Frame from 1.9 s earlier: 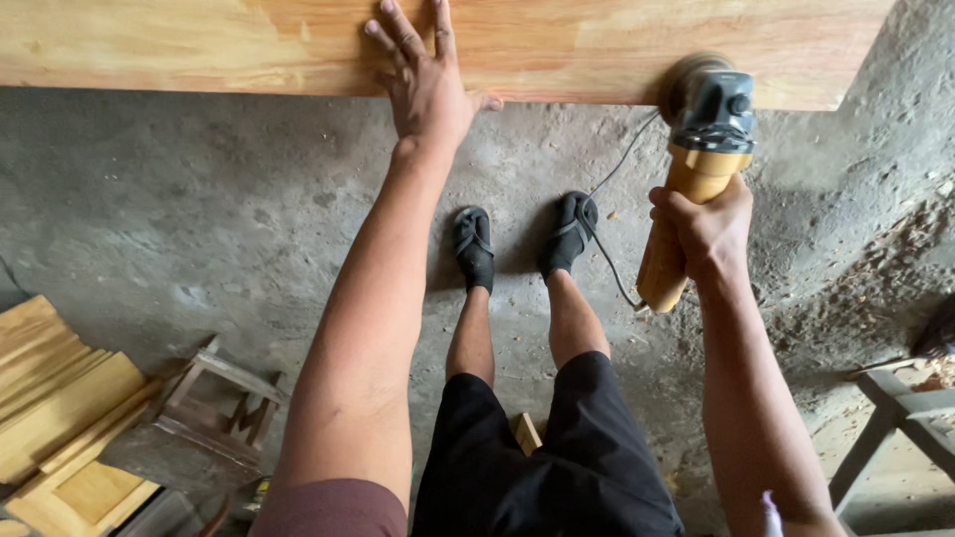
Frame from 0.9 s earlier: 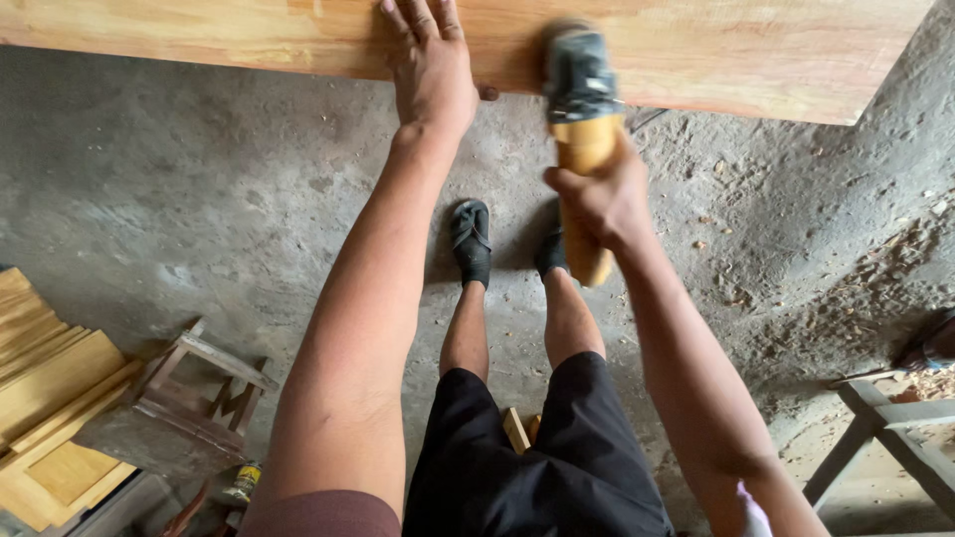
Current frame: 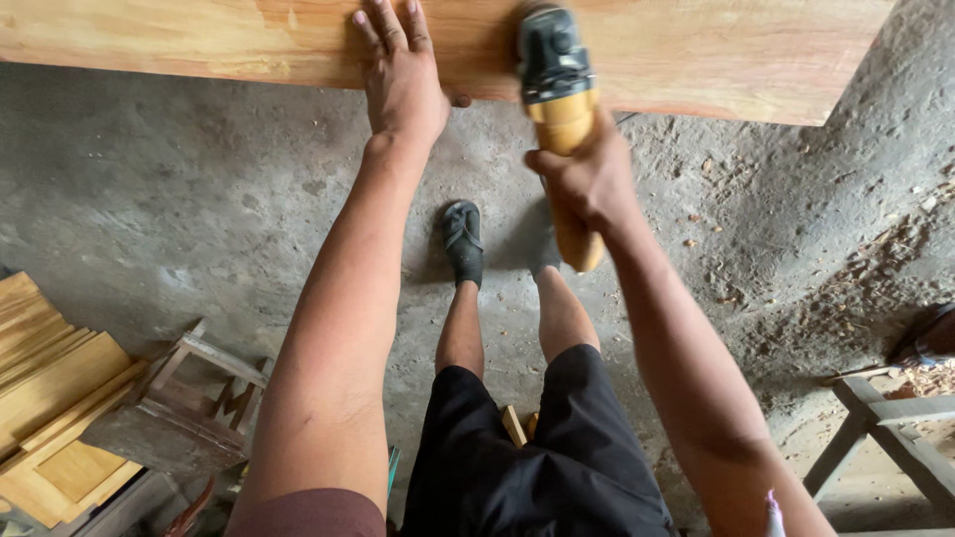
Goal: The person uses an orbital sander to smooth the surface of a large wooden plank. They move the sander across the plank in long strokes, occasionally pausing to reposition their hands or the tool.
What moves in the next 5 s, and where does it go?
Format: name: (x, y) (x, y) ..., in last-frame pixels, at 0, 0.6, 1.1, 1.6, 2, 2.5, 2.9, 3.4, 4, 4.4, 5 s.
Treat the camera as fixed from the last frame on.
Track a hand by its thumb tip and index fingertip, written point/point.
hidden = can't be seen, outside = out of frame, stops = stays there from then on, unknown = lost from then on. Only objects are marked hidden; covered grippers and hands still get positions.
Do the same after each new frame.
yellow and gray corded sander: (564, 128) (690, 134) (791, 122) (637, 97) (756, 94) (757, 83) (656, 77) (823, 54) (744, 31) (752, 37) (889, 43)
left hand: (464, 98)/outside (465, 99)/outside (468, 95)/outside (487, 80)/outside (512, 90)/outside (521, 86)/outside (478, 72)/outside (516, 85)/outside (510, 88)/outside (505, 92)/(396, 5) (512, 98)/(400, 2)
right hand: (534, 158)/(565, 114) (650, 155)/(677, 124) (749, 141)/(778, 106) (602, 125)/(630, 88) (709, 114)/(734, 90) (713, 109)/(742, 79) (617, 109)/(636, 79) (773, 81)/(801, 40) (697, 55)/(723, 31) (708, 64)/(736, 35) (843, 61)/(872, 29)

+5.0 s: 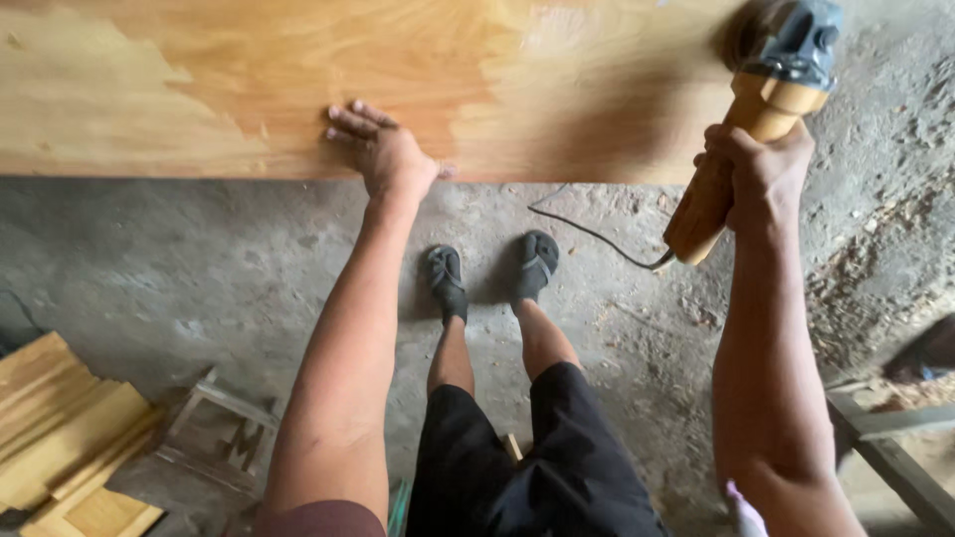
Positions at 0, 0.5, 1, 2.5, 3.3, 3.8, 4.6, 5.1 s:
yellow and gray corded sander: (758, 116) (641, 92) (611, 24) (736, 141) (707, 204) (694, 219) (618, 259) (592, 251)
left hand: (458, 167)/(351, 102) (460, 168)/(359, 103) (518, 145)/(445, 49) (527, 145)/(446, 30) (526, 148)/(446, 31) (528, 157)/(455, 42) (614, 296)/(614, 274) (577, 282)/(602, 277)
right hand: (721, 134)/(746, 103) (605, 118)/(638, 83) (578, 56)/(608, 14) (701, 150)/(732, 122) (678, 216)/(706, 185) (655, 226)/(687, 200) (601, 266)/(630, 253) (573, 271)/(603, 250)

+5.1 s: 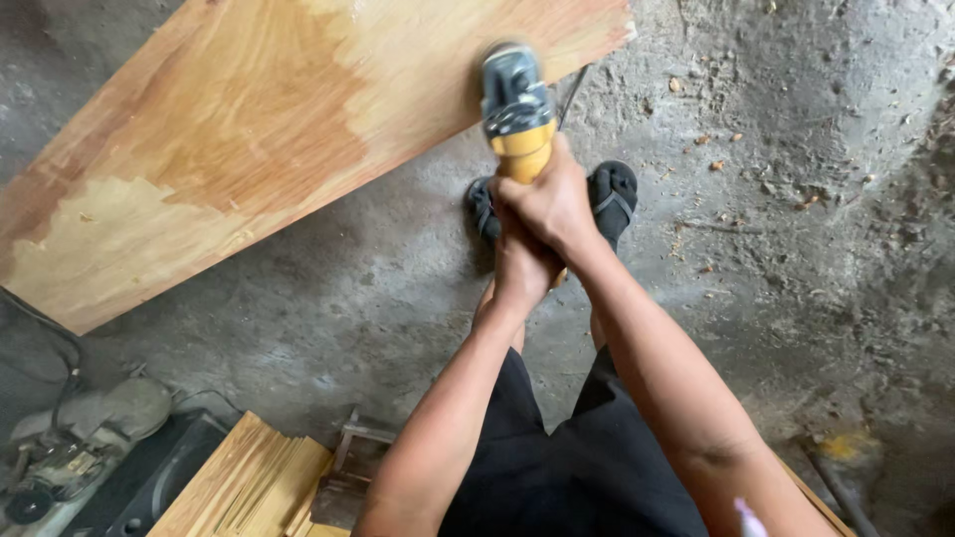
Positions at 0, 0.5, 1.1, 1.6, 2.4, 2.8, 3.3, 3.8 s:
yellow and gray corded sander: (522, 152) (547, 93) (614, 76) (371, 202) (388, 192) (446, 156) (387, 171) (510, 55)
left hand: (524, 192)/(563, 175) (522, 146)/(570, 133) (609, 141)/(619, 132) (422, 236)/(401, 220) (432, 235)/(413, 216) (496, 201)/(471, 178) (452, 214)/(420, 183) (335, 92)/(285, 89)
right hand: (501, 181)/(532, 145) (517, 120)/(542, 76) (567, 113)/(589, 68) (359, 238)/(384, 197) (373, 224)/(388, 176) (420, 194)/(435, 151) (376, 203)/(393, 156) (480, 80)/(500, 42)

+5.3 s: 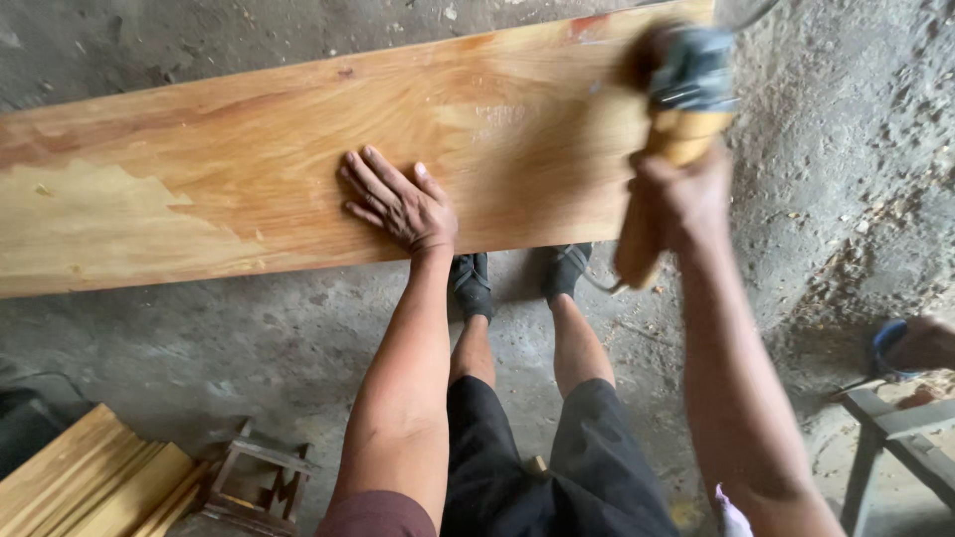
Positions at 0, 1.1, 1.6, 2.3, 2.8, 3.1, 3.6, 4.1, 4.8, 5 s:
yellow and gray corded sander: (680, 142) (822, 262) (815, 163) (778, 135) (739, 341) (751, 379) (710, 394) (618, 362) (366, 368) (438, 358)
left hand: (420, 160)/(363, 146) (708, 67)/(715, 23) (595, 96)/(551, 60) (593, 101)/(551, 65) (602, 118)/(566, 78) (646, 225)/(638, 170) (535, 295)/(546, 258) (378, 332)/(333, 314) (444, 406)/(414, 369) (486, 414)/(453, 372)
right hand: (642, 159)/(660, 122) (798, 276)/(806, 255) (798, 175)/(782, 164) (764, 140)/(745, 143) (734, 338)/(711, 339) (743, 384)/(728, 374) (691, 405)/(692, 380) (588, 378)/(609, 351) (359, 393)/(376, 361) (418, 385)/(434, 352)

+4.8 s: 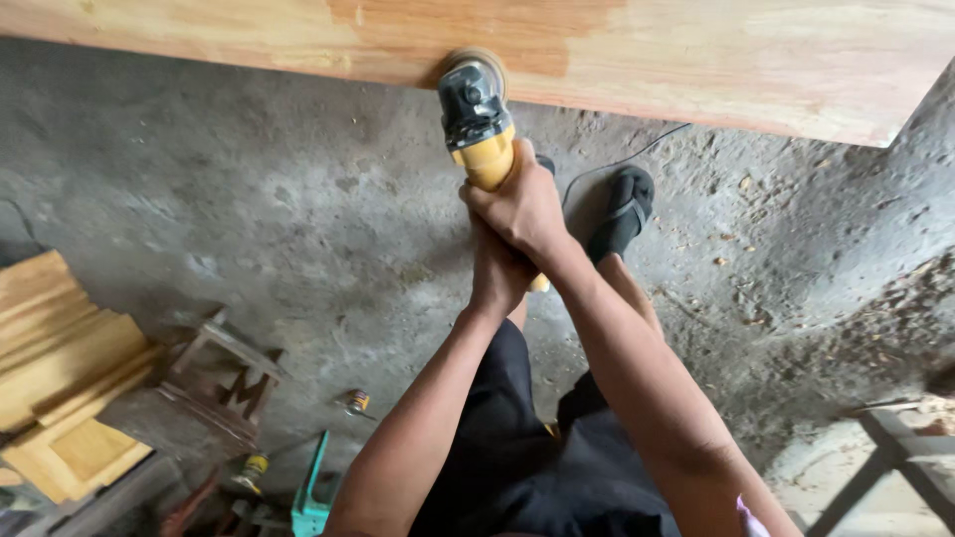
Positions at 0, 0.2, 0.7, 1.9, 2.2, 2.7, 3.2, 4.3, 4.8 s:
yellow and gray corded sander: (486, 160) (591, 168) (583, 150) (293, 126) (419, 147) (709, 234) outside hidden hidden
left hand: (575, 237)/(534, 191) (627, 259)/(589, 204) (607, 233)/(564, 178) (379, 184)/(330, 156) (464, 239)/(424, 170) (629, 329)/(661, 313) (644, 337)/(645, 325) outside outside
right hand: (473, 186)/(506, 152) (561, 193)/(591, 157) (547, 180)/(565, 156) (286, 157)/(297, 120) (389, 173)/(411, 131) (653, 240)/(701, 216) outside unknown

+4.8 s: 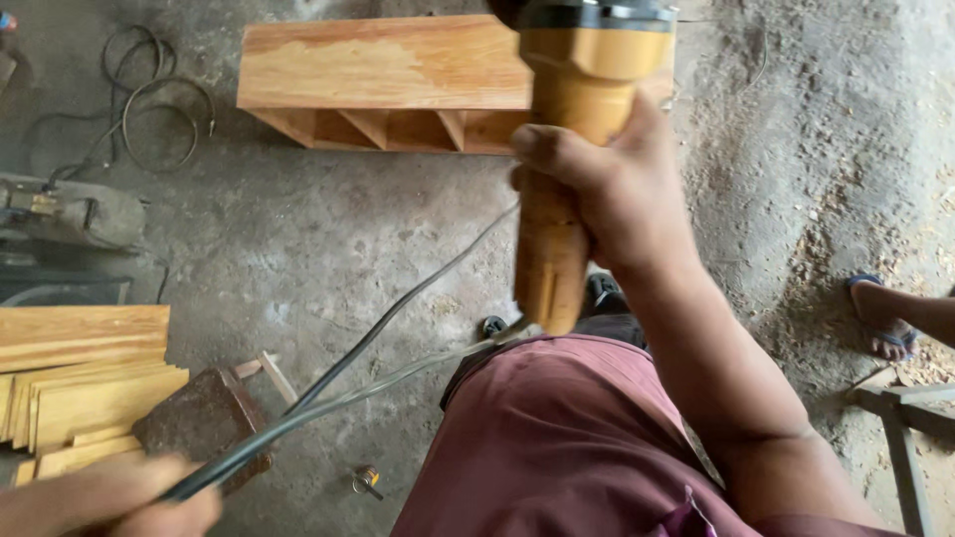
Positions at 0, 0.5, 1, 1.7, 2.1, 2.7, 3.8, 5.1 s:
yellow and gray corded sander: (579, 112) (404, 149) (407, 151) (340, 163) (298, 175) (304, 195) (345, 196) (319, 156)
left hand: (246, 417)/(233, 404) (234, 343)/(227, 332) (460, 288)/(422, 217) (372, 238)/(357, 203) (326, 227)/(286, 200) (325, 219)/(296, 214) (365, 224)/(354, 223) (321, 197)/(315, 192)
right hand: (531, 139)/(552, 92) (362, 187)/(386, 132) (384, 173)/(398, 150) (324, 174)/(333, 169) (290, 191)/(302, 181) (287, 207)/(295, 198) (326, 208)/(337, 198) (312, 171)/(322, 160)

